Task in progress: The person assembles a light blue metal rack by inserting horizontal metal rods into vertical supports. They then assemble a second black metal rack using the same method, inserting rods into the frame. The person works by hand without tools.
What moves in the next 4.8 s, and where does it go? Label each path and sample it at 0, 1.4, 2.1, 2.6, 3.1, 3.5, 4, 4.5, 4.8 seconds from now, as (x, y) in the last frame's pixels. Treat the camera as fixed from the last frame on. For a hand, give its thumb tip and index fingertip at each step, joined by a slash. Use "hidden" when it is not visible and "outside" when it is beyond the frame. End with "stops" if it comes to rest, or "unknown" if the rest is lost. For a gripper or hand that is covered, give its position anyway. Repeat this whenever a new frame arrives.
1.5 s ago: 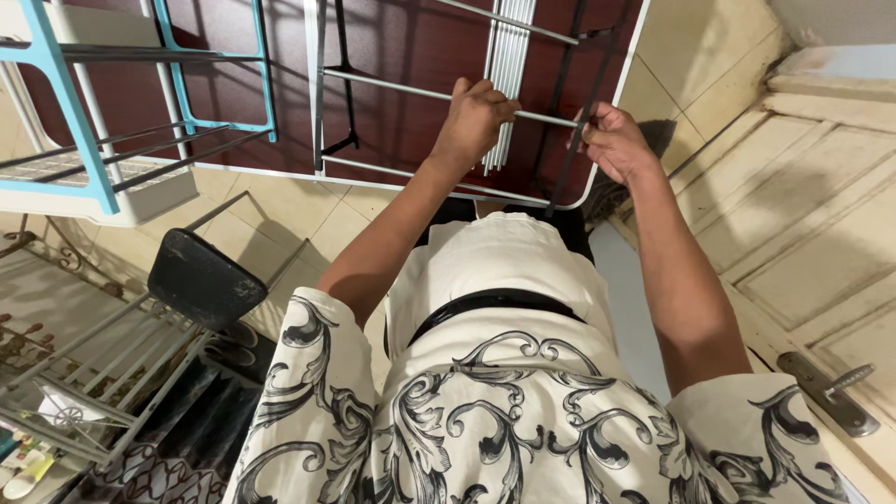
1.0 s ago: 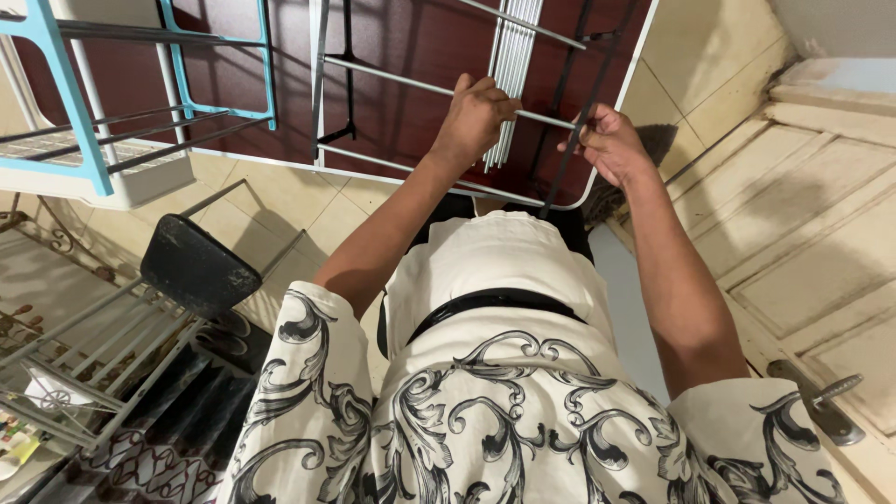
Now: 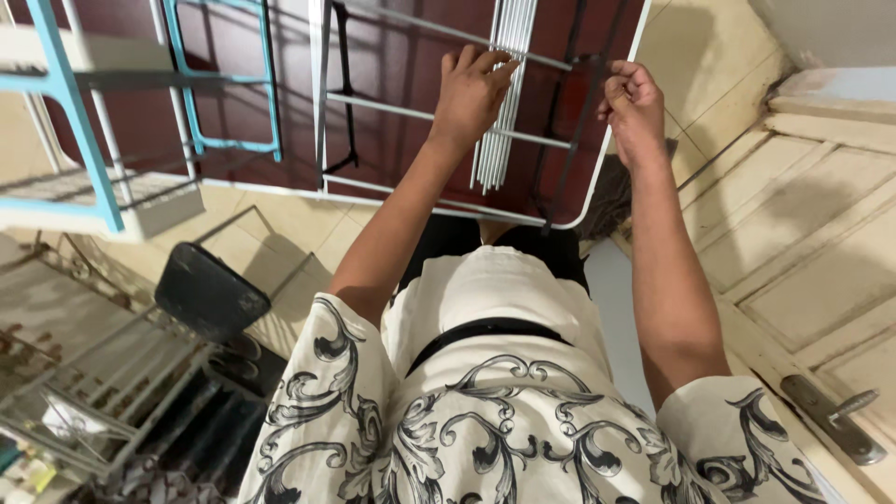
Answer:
black rack with silver rods: (455, 81) (468, 59) (468, 61) (468, 62) (469, 64) (469, 65) (465, 68) (464, 68) (472, 60)
left hand: (503, 83)/(516, 62) (536, 36)/(545, 34) (535, 34)/(553, 19) (537, 33)/(552, 20) (536, 35)/(553, 19) (536, 35)/(552, 21) (533, 43)/(552, 27) (541, 38)/(553, 28) (570, 5)/outside
right hand: (609, 80)/(610, 69) (625, 26)/(618, 23) (626, 27)/(621, 19) (623, 30)/(622, 20) (623, 33)/(621, 26) (621, 35)/(621, 27) (608, 48)/(620, 41) (613, 46)/(621, 32) outside

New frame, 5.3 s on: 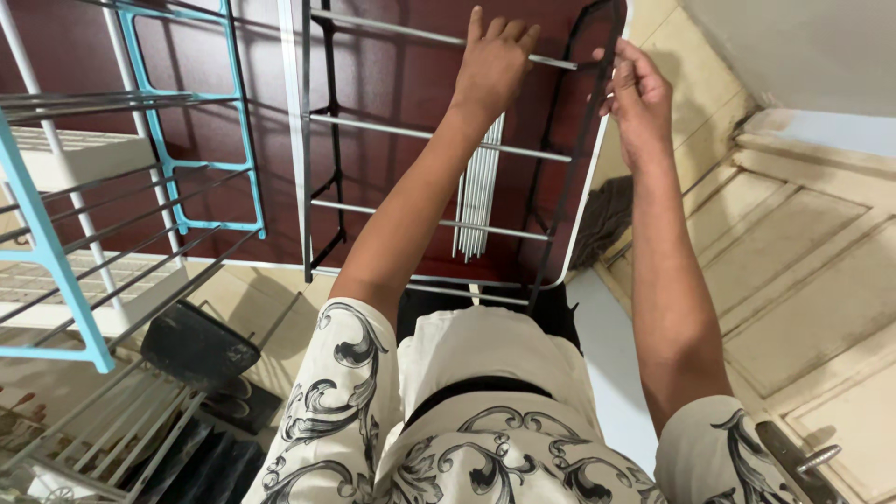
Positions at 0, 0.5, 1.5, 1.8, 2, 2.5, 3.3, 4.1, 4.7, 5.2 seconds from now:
black rack with silver rods: (445, 175) (446, 175) (440, 175) (442, 178) (441, 178) (439, 183) (440, 183) (388, 176) (391, 159) (401, 148)
left hand: (524, 63)/(534, 25) (507, 69)/(532, 49) (519, 56)/(537, 48) (516, 61)/(540, 50) (516, 62)/(540, 49) (520, 69)/(539, 55) (517, 74)/(540, 48) (263, 163)/(246, 141) (245, 153)/(240, 130) (149, 139)/(209, 106)
right hand: (622, 62)/(617, 39) (606, 70)/(610, 43) (611, 64)/(608, 45) (610, 65)/(611, 46) (609, 65)/(609, 45) (600, 76)/(617, 66) (600, 73)/(607, 65) (514, 176)/(519, 162) (531, 180)/(536, 165) (566, 193)/(565, 172)

